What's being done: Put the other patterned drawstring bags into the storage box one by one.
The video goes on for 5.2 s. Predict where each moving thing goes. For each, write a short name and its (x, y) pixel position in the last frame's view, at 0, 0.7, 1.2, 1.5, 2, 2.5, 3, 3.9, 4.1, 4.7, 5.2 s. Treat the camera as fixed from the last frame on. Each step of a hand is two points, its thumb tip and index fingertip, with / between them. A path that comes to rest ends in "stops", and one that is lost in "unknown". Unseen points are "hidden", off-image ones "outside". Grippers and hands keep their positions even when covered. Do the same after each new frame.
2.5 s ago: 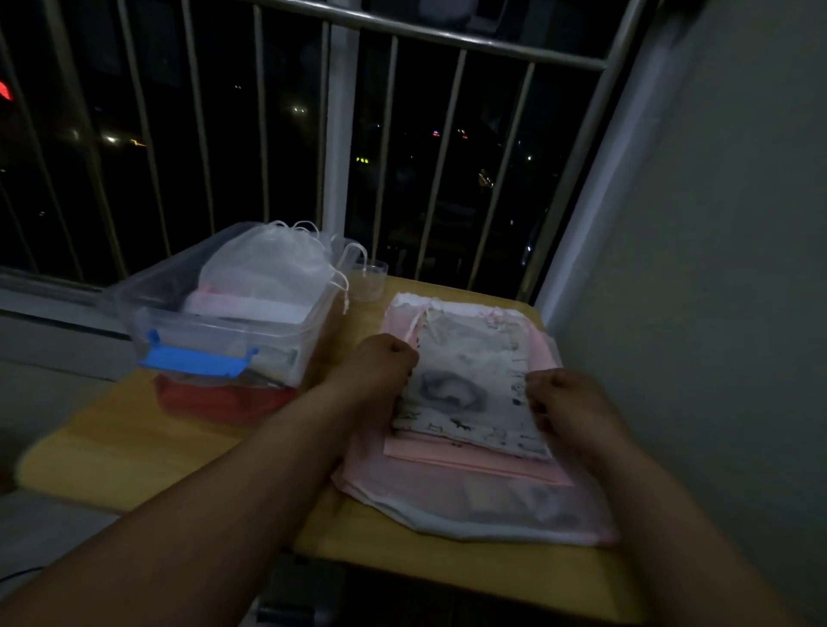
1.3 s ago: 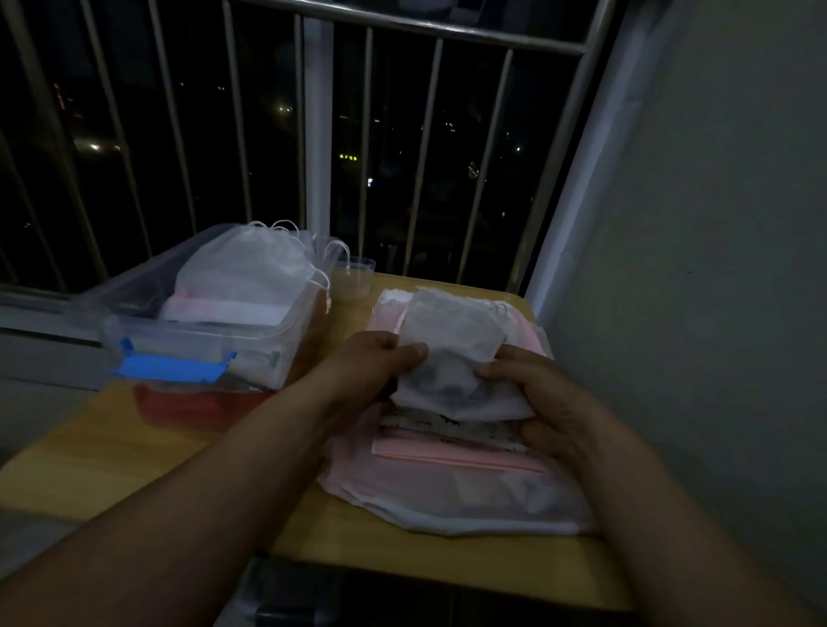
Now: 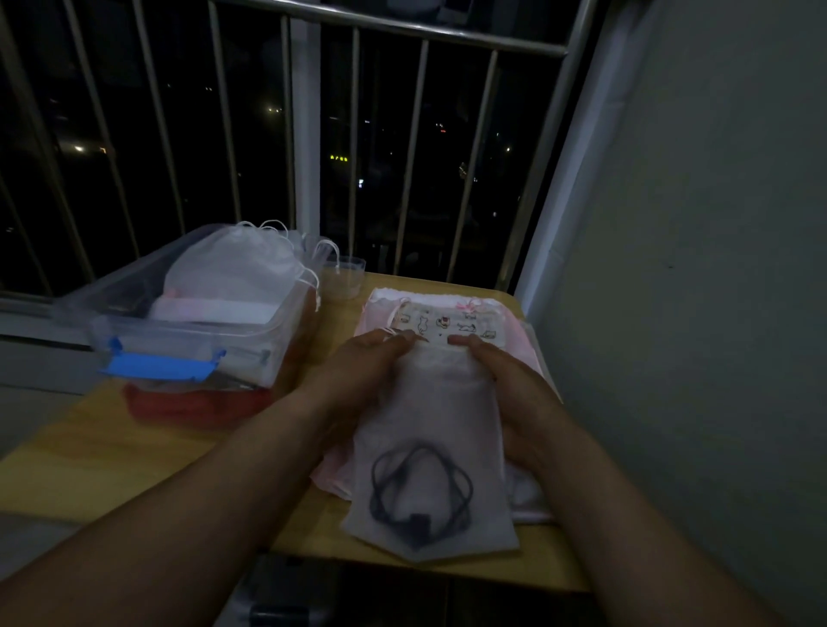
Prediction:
translucent white drawstring bag with black cable: (433, 450) (432, 452) (427, 449) (421, 497) (435, 495) (434, 505) (436, 496) (433, 516) (431, 507) (433, 496) (436, 500)
left hand: (413, 328)/(427, 339) (390, 323)/(421, 337) (370, 314)/(378, 331) (388, 317)/(377, 342) (463, 352)/(445, 380) (430, 342)/(425, 365) (432, 321)/(443, 360) (445, 305)/(464, 319) (447, 336)/(443, 362) (436, 360)/(426, 378) (439, 378)/(432, 374)
right hand: (459, 343)/(446, 339) (470, 341)/(452, 343) (520, 341)/(530, 356) (501, 354)/(521, 366) (474, 321)/(452, 324) (430, 392)/(430, 377) (434, 375)/(426, 380) (423, 387)/(413, 396) (436, 378)/(428, 383) (435, 373)/(435, 378) (436, 370)/(439, 372)

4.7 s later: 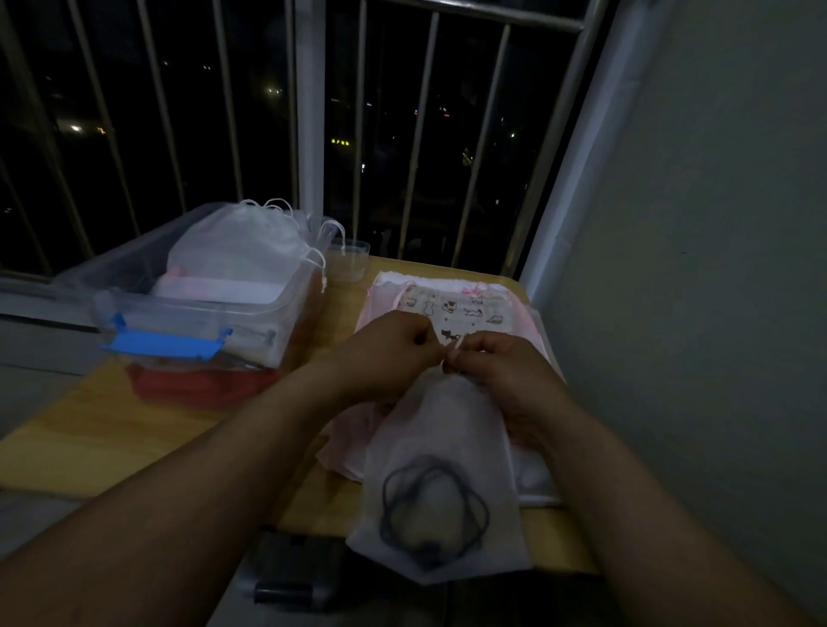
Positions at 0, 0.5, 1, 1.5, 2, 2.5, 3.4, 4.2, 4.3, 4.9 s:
translucent white drawstring bag with black cable: (439, 478) (443, 482) (447, 477) (457, 472) (454, 472) (442, 487) (419, 462) (459, 451) (457, 446) (455, 433)
left hand: (444, 343)/(433, 361) (446, 361)/(440, 357) (450, 355)/(437, 368) (455, 348)/(451, 362) (443, 347)/(429, 359) (450, 355)/(430, 366) (445, 330)/(427, 351) (431, 336)/(424, 350) (422, 333)/(417, 345) (419, 305)/(426, 337)
right hand: (442, 356)/(443, 362) (444, 353)/(447, 355) (449, 344)/(446, 350) (455, 334)/(447, 334) (448, 342)/(447, 347) (443, 342)/(440, 347) (451, 340)/(442, 347) (466, 321)/(459, 332) (469, 326)/(465, 336) (472, 317)/(460, 325)

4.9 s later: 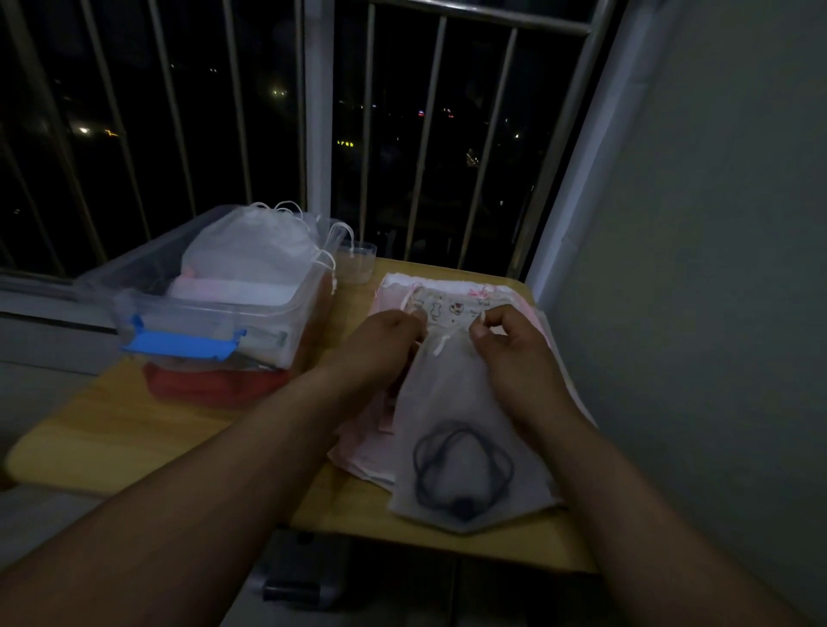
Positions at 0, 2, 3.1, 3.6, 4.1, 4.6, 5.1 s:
translucent white drawstring bag with black cable: (463, 433) (227, 268) (235, 278) stops
cream cat-print drawstring bag: (452, 312) (452, 312) (461, 357) (472, 373) (464, 420) (454, 412) (455, 401)
left hand: (427, 307)/(434, 339) (384, 343)/(395, 352) (410, 358)/(400, 345) (420, 344)/(422, 359) (415, 356)/(412, 362) (415, 355)/(441, 344) (412, 340)/(436, 329)
right hand: (480, 319)/(468, 327) (305, 237)/(281, 239) (503, 364)/(499, 369) (516, 368)/(504, 365) (516, 374)/(499, 369) (497, 334)/(484, 347) (504, 305)/(475, 323)

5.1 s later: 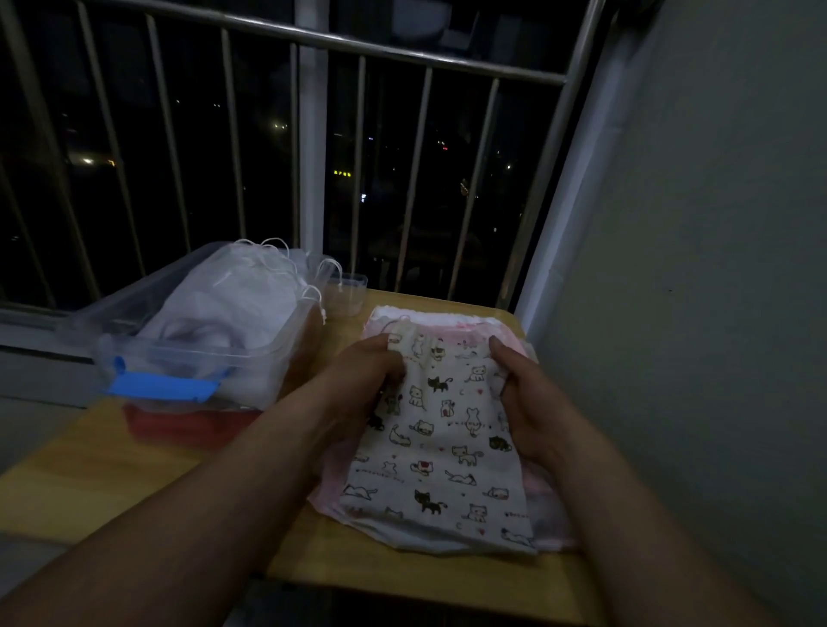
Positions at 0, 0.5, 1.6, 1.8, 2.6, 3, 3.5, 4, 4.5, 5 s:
cream cat-print drawstring bag: (439, 440) (438, 441) (447, 481) (449, 483) (446, 480) (440, 487) (434, 489) (438, 483) stops
left hand: (397, 376)/(422, 364) (392, 315)/(416, 321) (476, 380)/(452, 412) (467, 380)/(445, 416) (411, 341)/(424, 359) (418, 303)/(448, 321) (421, 300)/(451, 314) (452, 376)/(455, 364) (449, 379)/(439, 399) (444, 398)/(440, 400)
right hand: (488, 341)/(460, 358) (490, 336)/(470, 340) (506, 309)/(491, 331) (484, 311)/(461, 324) (447, 379)/(441, 383) (423, 390)/(419, 415) (415, 391)/(415, 420) (455, 387)/(448, 396) stops

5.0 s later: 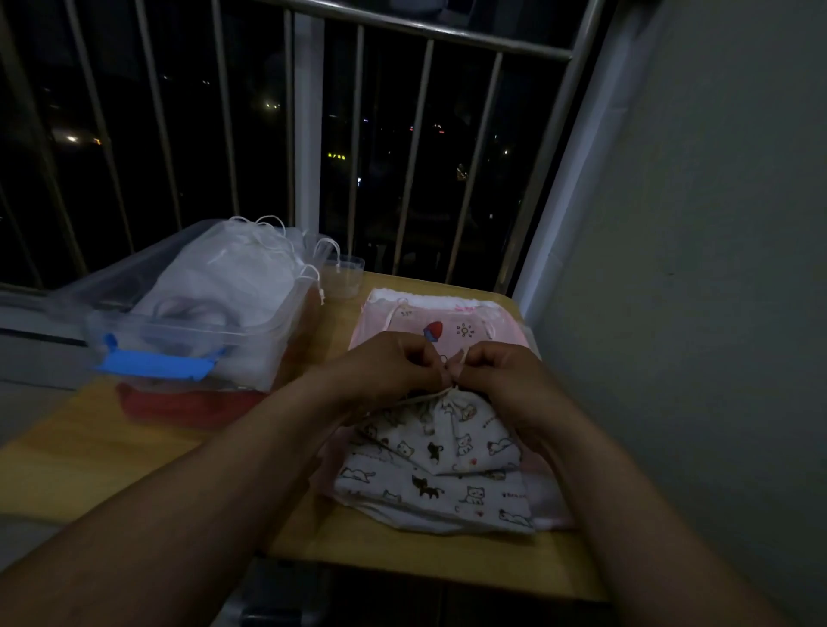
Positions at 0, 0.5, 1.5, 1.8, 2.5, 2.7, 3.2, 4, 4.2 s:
cream cat-print drawstring bag: (435, 460) (437, 461) (437, 459) (438, 456) (438, 447) (436, 439) (435, 438) (445, 404) (466, 372)
left hand: (445, 379)/(441, 381) (449, 369)/(433, 387) (440, 365)/(430, 375) (437, 366)/(433, 376) (423, 354)/(420, 361) (414, 341)/(408, 345) (415, 338)/(410, 342) (380, 326)/(392, 345) (359, 345)/(373, 349)
right hand: (450, 368)/(451, 379) (451, 360)/(443, 368) (448, 353)/(439, 351) (451, 351)/(443, 351) (450, 337)/(444, 352) (454, 332)/(449, 349) (463, 332)/(454, 344) (470, 339)/(464, 354) (467, 278)/(456, 286)

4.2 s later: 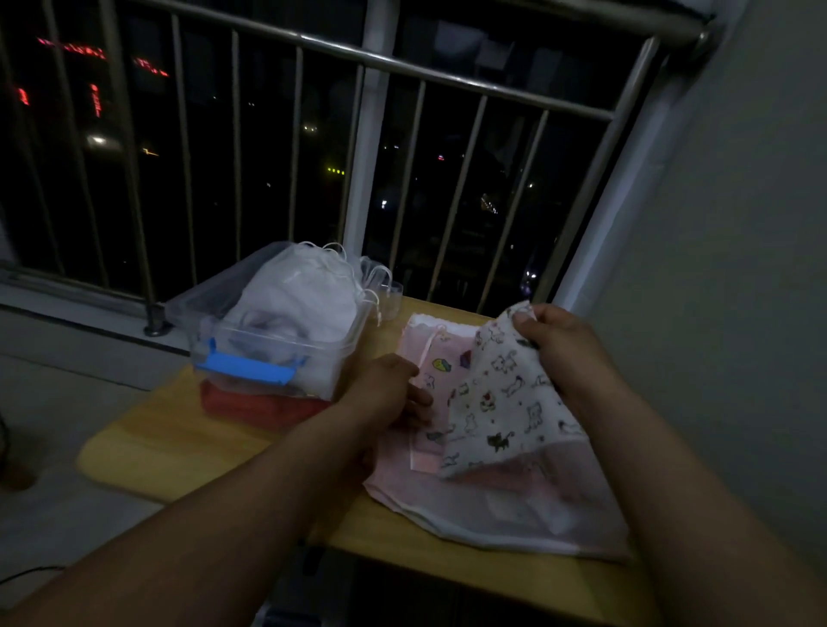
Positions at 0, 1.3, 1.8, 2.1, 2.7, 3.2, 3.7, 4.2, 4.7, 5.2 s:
cream cat-print drawstring bag: (508, 398) (284, 296) (294, 290) stops
pink strawberry-print drawstring bag: (446, 381) (446, 381) (446, 381) (446, 381) (446, 381) (496, 391) (546, 408) (567, 411) (566, 417) (582, 401)
left hand: (409, 365)/(419, 370) (417, 387)/(421, 385) (413, 382)/(419, 392) (428, 379)/(430, 375) (438, 385)/(428, 371) (439, 387)/(428, 371) (468, 350)/(454, 373) (471, 390)/(458, 409) (458, 391)/(463, 397) (461, 359)/(468, 362)
right hand: (514, 313)/(502, 319) (324, 270)/(317, 267) (420, 266)/(417, 282) (509, 363)/(496, 381) (521, 391)/(520, 380) (512, 383)/(508, 393) (525, 390)/(516, 391) (534, 395)/(516, 393) (526, 388)/(507, 386) (516, 383)/(505, 368)

